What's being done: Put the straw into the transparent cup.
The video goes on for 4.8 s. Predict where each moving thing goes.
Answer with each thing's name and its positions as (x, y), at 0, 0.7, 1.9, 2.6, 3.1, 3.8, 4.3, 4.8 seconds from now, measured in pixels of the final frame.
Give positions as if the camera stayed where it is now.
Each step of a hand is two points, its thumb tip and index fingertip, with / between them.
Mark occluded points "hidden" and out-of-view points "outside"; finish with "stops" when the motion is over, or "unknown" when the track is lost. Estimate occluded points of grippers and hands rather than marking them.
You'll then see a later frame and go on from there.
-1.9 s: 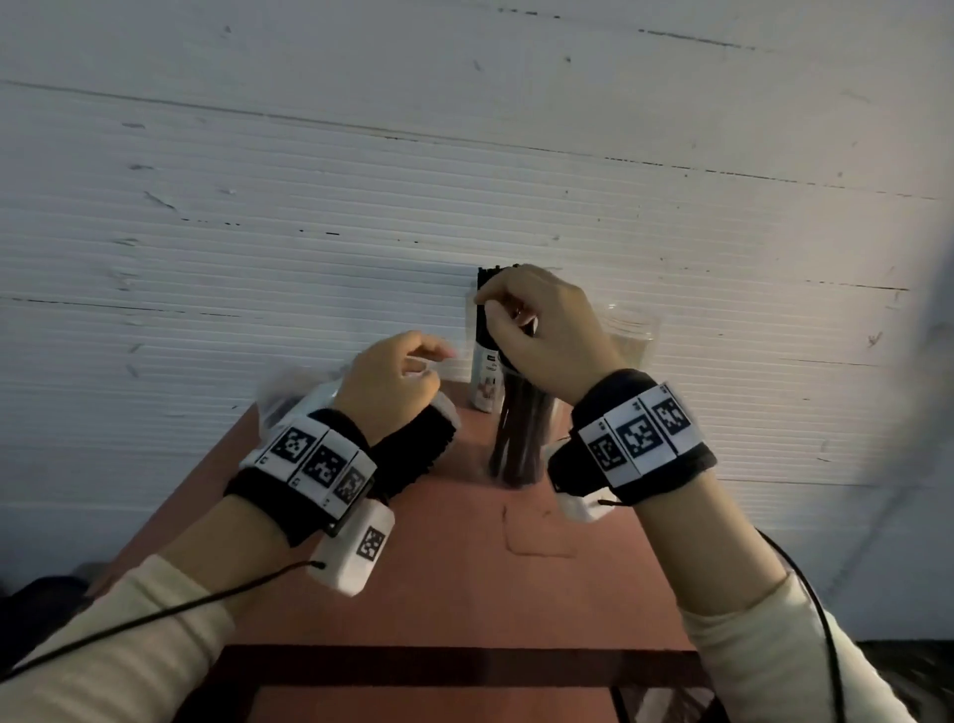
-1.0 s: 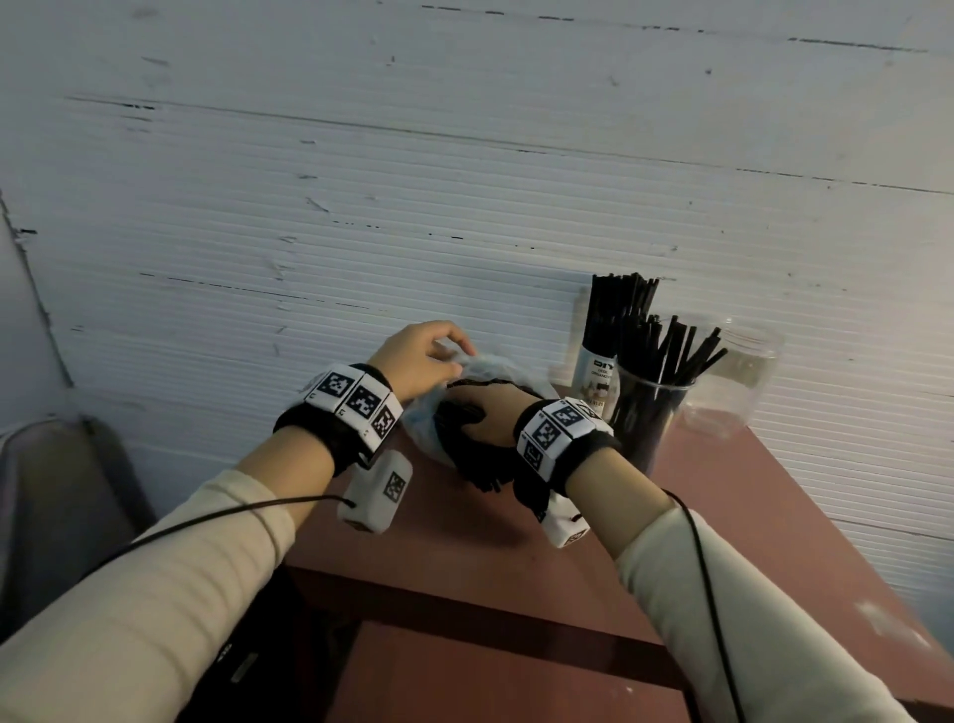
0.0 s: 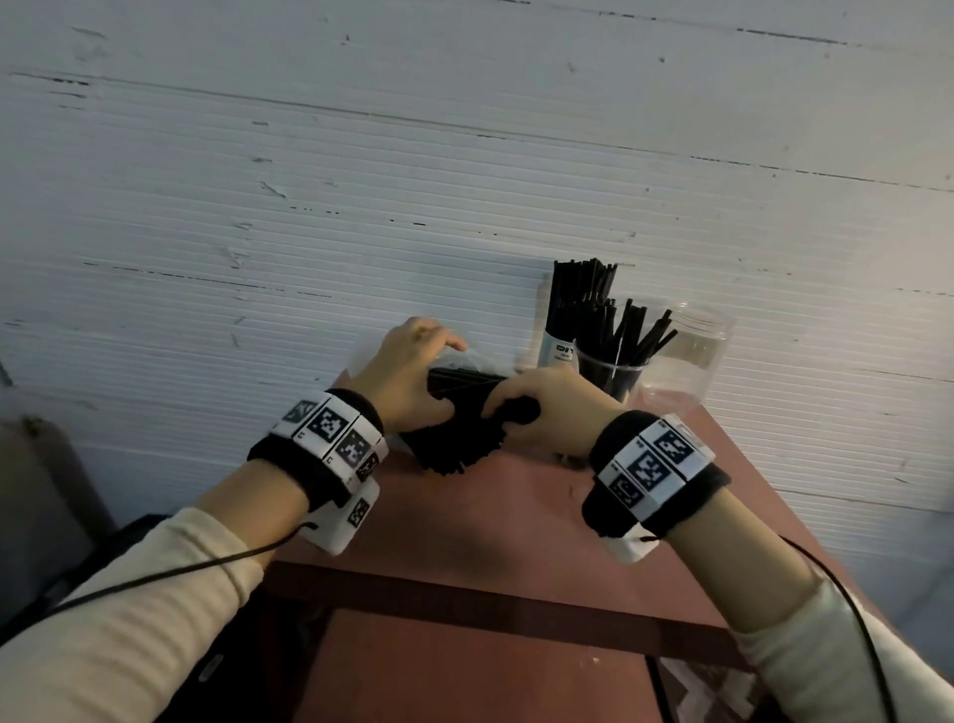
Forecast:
bunch of black straws: (484, 395) (584, 334) (564, 412) (595, 412) (708, 277) (641, 312) (608, 345) hidden
left hand: (450, 401)/(457, 356) (586, 364)/(576, 366) (603, 446)/(595, 447) (638, 449)/(620, 468) (668, 383)/(577, 294) (622, 387)/(606, 339) (625, 386)/(607, 334) (634, 385)/(602, 340)
right hand: (506, 423)/(478, 410) (611, 322)/(609, 250) (569, 354)/(555, 316) (570, 400)/(567, 329) (698, 234)/(710, 235) (622, 282)/(639, 289) (620, 284)/(623, 238) (607, 305)/(595, 283)

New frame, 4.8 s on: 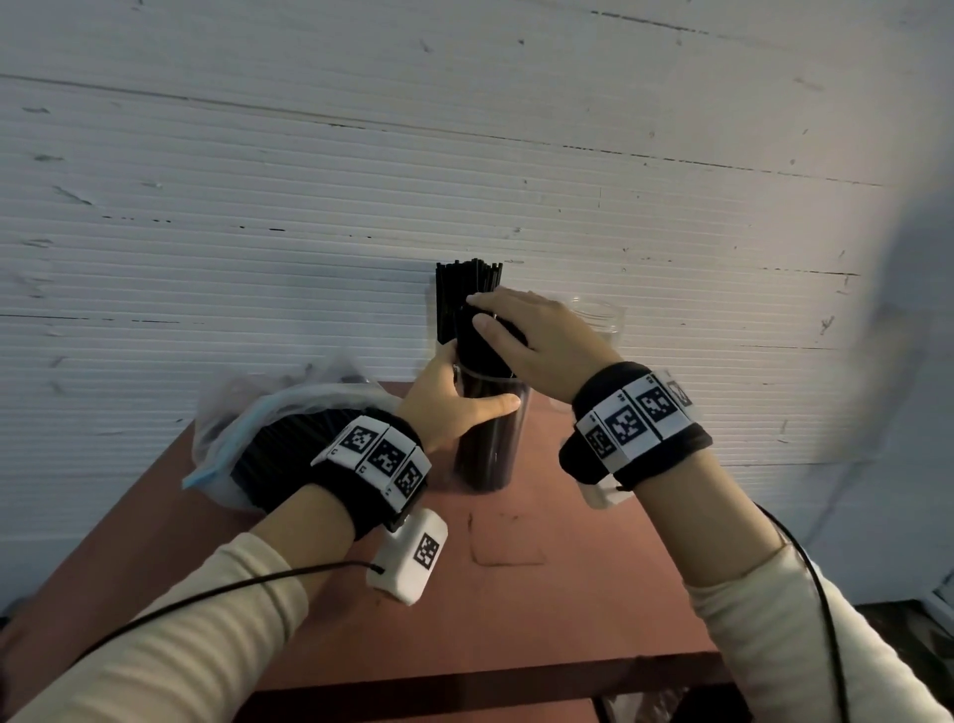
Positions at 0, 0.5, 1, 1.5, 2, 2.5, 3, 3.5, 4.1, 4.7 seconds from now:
bunch of black straws: hidden hidden hidden hidden (314, 440) (379, 443) (468, 381) (457, 422) (461, 406) (577, 270)
left hand: (522, 397)/(488, 349) (337, 369)/(358, 347) (246, 428)/(293, 402) (261, 408)/(292, 389) (262, 412)/(296, 390) (373, 493)/(388, 404) (498, 383)/(466, 421) (513, 422)/(497, 426) (520, 461)/(501, 475) (556, 390)/(464, 292)
right hand: (480, 314)/(469, 288) (392, 347)/(372, 354) (287, 447)/(280, 435) (289, 453)/(279, 432) (314, 457)/(293, 433) (399, 470)/(364, 451) (466, 325)/(463, 282) (430, 355)/(416, 324) (420, 416)/(476, 286) (558, 224)/(570, 235)

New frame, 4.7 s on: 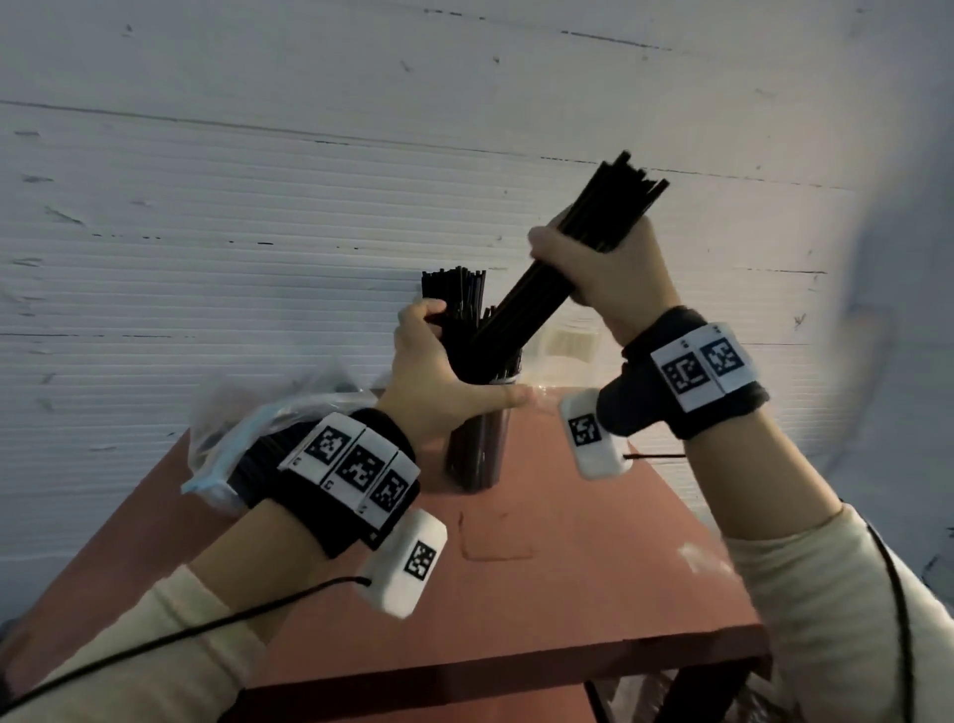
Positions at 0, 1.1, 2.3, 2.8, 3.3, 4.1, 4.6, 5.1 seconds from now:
bunch of black straws: (552, 276) (480, 345) hidden hidden hidden hidden hidden hidden
bunch of black straws: hidden hidden hidden hidden hidden (304, 444) (325, 437) (420, 422)
left hand: (536, 388)/(448, 299) (510, 398)/(481, 349) (420, 386)/(422, 348) (278, 436)/(317, 421) (268, 408)/(301, 386) (268, 410)/(301, 383) (285, 451)/(301, 388) (416, 430)/(416, 429)
right hand: (532, 233)/(544, 243) (472, 281)/(467, 240) (450, 318)/(439, 280) (295, 454)/(305, 470) (278, 463)/(274, 432) (307, 444)/(284, 430) (350, 466)/(317, 453) (433, 453)/(385, 401)

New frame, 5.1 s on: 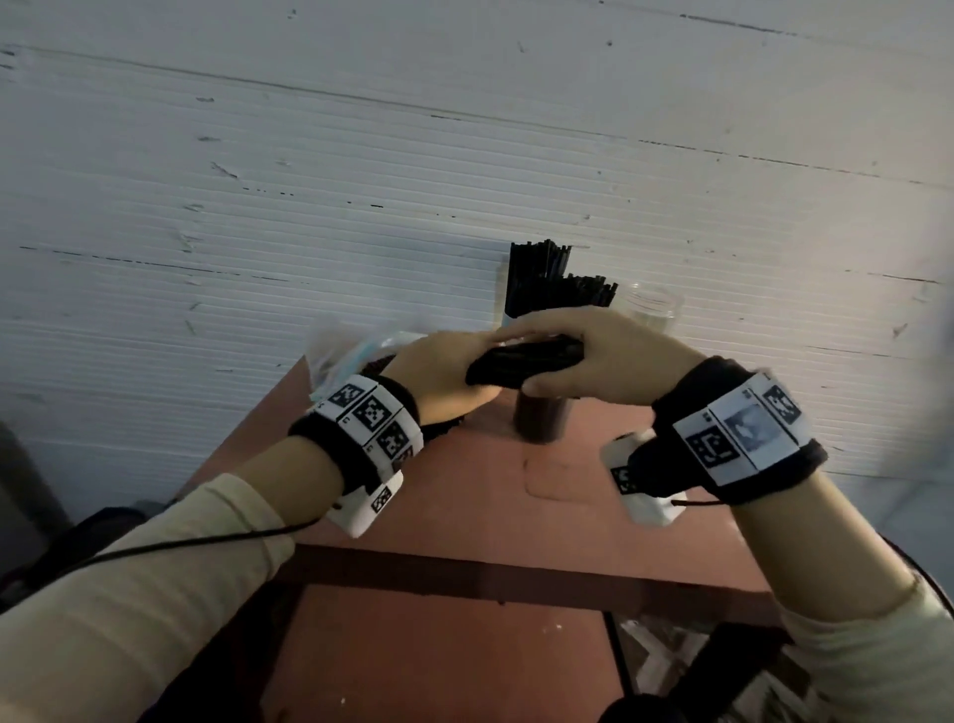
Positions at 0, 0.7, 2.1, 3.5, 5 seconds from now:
bunch of black straws: (510, 364) (505, 384) (565, 349) (573, 293) (566, 299)
left hand: (501, 373)/(502, 372) (564, 378)/(541, 391) (590, 399)/(565, 351) (586, 364)/(568, 323) (562, 371)/(536, 317)
right hand: (522, 386)/(488, 338) (489, 324)/(476, 302) (536, 327)/(540, 328) (547, 260)/(570, 271) (588, 223)/(621, 150)

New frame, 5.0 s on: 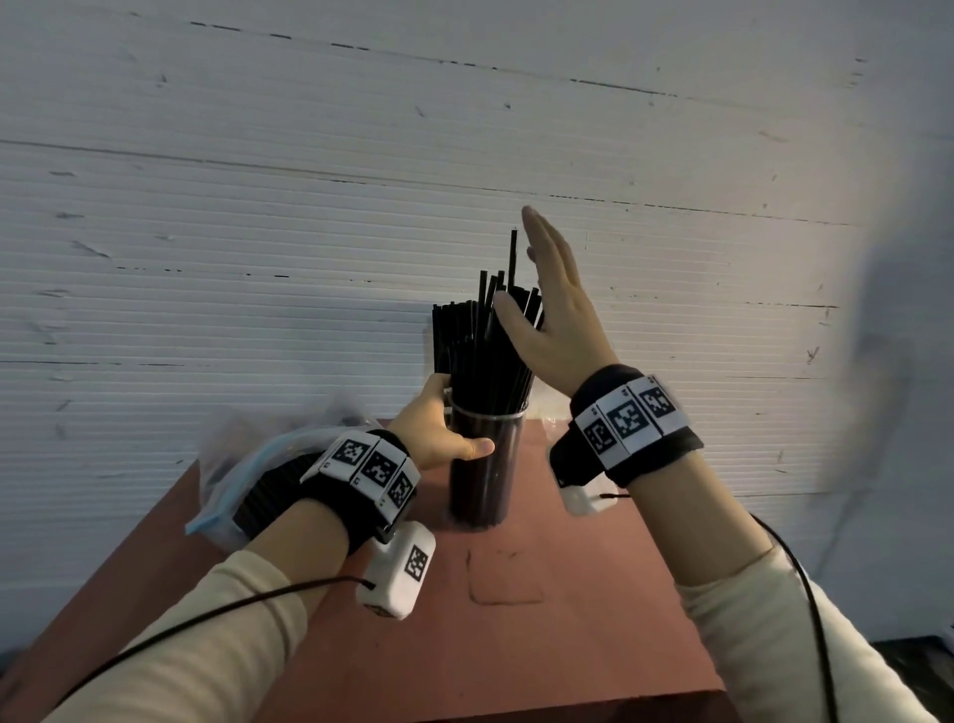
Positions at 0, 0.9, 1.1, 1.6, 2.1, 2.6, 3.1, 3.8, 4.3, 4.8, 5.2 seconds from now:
bunch of black straws: hidden hidden hidden hidden hidden hidden (299, 482) (399, 491) (462, 438) (456, 482) (433, 429)
left hand: (496, 448)/(465, 385) (501, 448)/(465, 387) (461, 438)/(431, 369) (288, 468)/(308, 441) (264, 449)/(311, 420) (276, 447)/(314, 419) (257, 459)/(311, 425) (398, 513)/(413, 439) (507, 431)/(490, 463) (498, 482)/(493, 504) (488, 436)/(481, 483)
right hand: (501, 290)/(527, 213) (467, 373)/(467, 327) (453, 358)/(460, 298) (291, 503)/(307, 509) (282, 506)/(281, 472) (309, 508)/(297, 488) (316, 495)/(298, 478) (414, 525)/(377, 508) (473, 361)/(461, 294) (429, 416)/(426, 380) (472, 404)/(502, 332)

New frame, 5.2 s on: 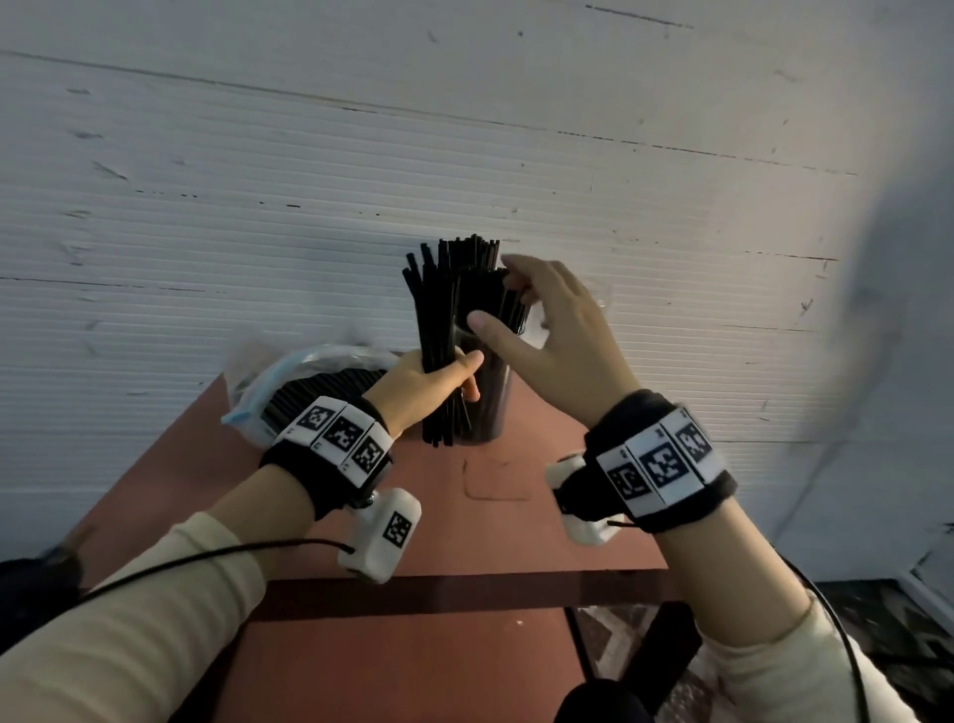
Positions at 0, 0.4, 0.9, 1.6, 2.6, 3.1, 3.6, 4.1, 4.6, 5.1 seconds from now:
bunch of black straws: (437, 343) (493, 385) (549, 230) (530, 239) (544, 245) (520, 264) (518, 277) (510, 293) stops
left hand: (486, 351)/(478, 394) (522, 429)/(502, 430) (522, 352)/(455, 267) (511, 354)/(508, 328) (488, 349)/(497, 328) (514, 371)/(482, 303) (507, 372)/(473, 317) stops
right hand: (472, 310)/(501, 251) (456, 370)/(468, 377) (534, 199)/(544, 218) (515, 217)/(527, 228) (523, 223)/(548, 235) (490, 249)/(516, 265) (511, 259)/(572, 174) (527, 250)/(522, 215) (530, 256)/(533, 221) (526, 284)/(521, 273)

